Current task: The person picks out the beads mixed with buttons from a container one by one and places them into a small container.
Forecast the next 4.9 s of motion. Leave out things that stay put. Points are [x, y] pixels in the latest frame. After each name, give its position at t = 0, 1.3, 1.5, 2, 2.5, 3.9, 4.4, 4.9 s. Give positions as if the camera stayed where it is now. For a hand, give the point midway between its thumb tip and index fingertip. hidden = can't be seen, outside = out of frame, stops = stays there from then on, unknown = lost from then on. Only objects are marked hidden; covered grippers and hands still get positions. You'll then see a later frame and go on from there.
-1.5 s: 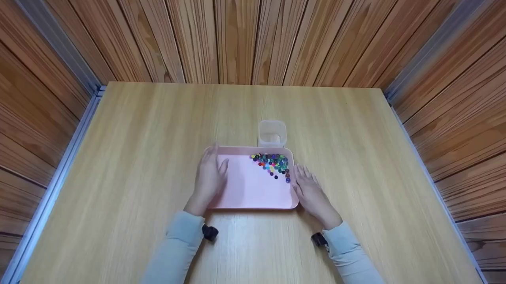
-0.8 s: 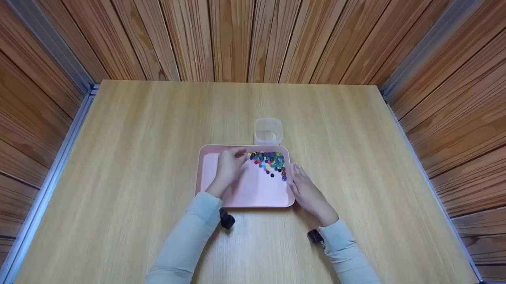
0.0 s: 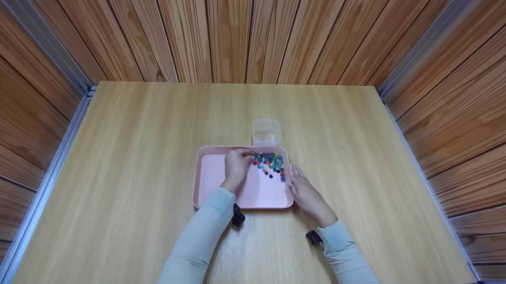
green glass bead: hidden [248, 141] [252, 136] [261, 126] hidden [271, 136] [271, 136] hidden
left hand: [256, 155] [248, 143] [251, 137] [262, 126] [271, 134] [284, 172] [286, 181] [288, 182]
right hand: [291, 174] [292, 174] [292, 174] [293, 179] [293, 185] [294, 189] [294, 189] unknown

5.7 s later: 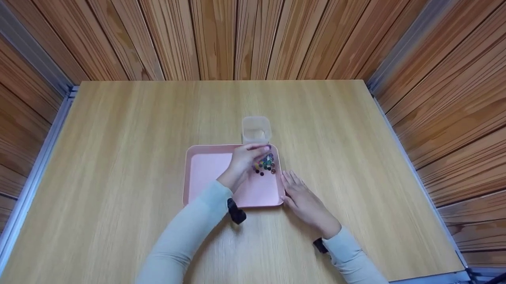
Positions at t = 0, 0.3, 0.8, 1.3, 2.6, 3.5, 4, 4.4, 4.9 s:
purple glass bead: [269, 146] [261, 136] hidden hidden hidden hidden hidden hidden hidden
reddish glass bead: [274, 171] [274, 171] [274, 171] [274, 171] hidden hidden [263, 143] [259, 126] [262, 131]
left hand: [272, 148] [263, 137] [265, 132] [266, 133] [277, 173] [280, 177] [264, 144] [259, 126] [260, 128]

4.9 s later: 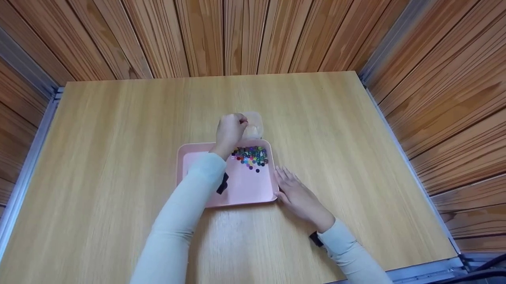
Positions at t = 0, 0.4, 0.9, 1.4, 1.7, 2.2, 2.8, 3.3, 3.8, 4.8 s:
left hand: [251, 124] [250, 125] [248, 143] [243, 153] [244, 154] [244, 151] [239, 126] [252, 123] [259, 135] [271, 160]

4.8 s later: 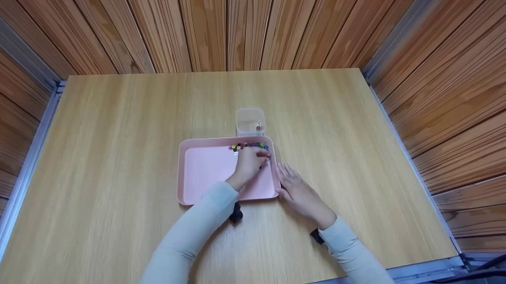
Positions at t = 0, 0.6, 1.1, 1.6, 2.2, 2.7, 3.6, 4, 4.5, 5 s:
brown glass bead: hidden hidden [265, 150] [246, 122] hidden hidden [248, 121] stops
green glass bead: hidden hidden [268, 162] [268, 162] [268, 162] [268, 162] [268, 162] [268, 162] [270, 164] [256, 133]
left hand: [273, 157] [273, 161] [270, 152] [248, 123] [252, 115] [259, 124] [268, 159] [273, 164] [274, 164] [259, 136]

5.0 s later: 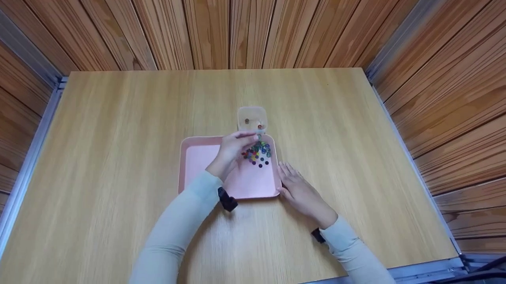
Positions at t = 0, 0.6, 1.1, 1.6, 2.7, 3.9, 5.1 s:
green glass bead: [259, 133] hidden hidden [248, 120] stops
left hand: [261, 135] [259, 121] [258, 122] [262, 145] [274, 155] [253, 139] [254, 118]

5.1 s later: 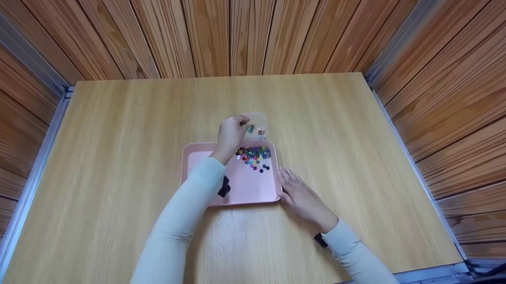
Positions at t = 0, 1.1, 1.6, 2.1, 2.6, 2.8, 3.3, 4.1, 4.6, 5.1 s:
dark olive glass bead: hidden hidden hidden [243, 148] [234, 125] [233, 118] hidden hidden hidden hidden
left hand: [254, 124] [253, 154] [254, 155] [245, 148] [234, 125] [234, 118] [251, 123] [247, 133] [258, 146] [261, 153]

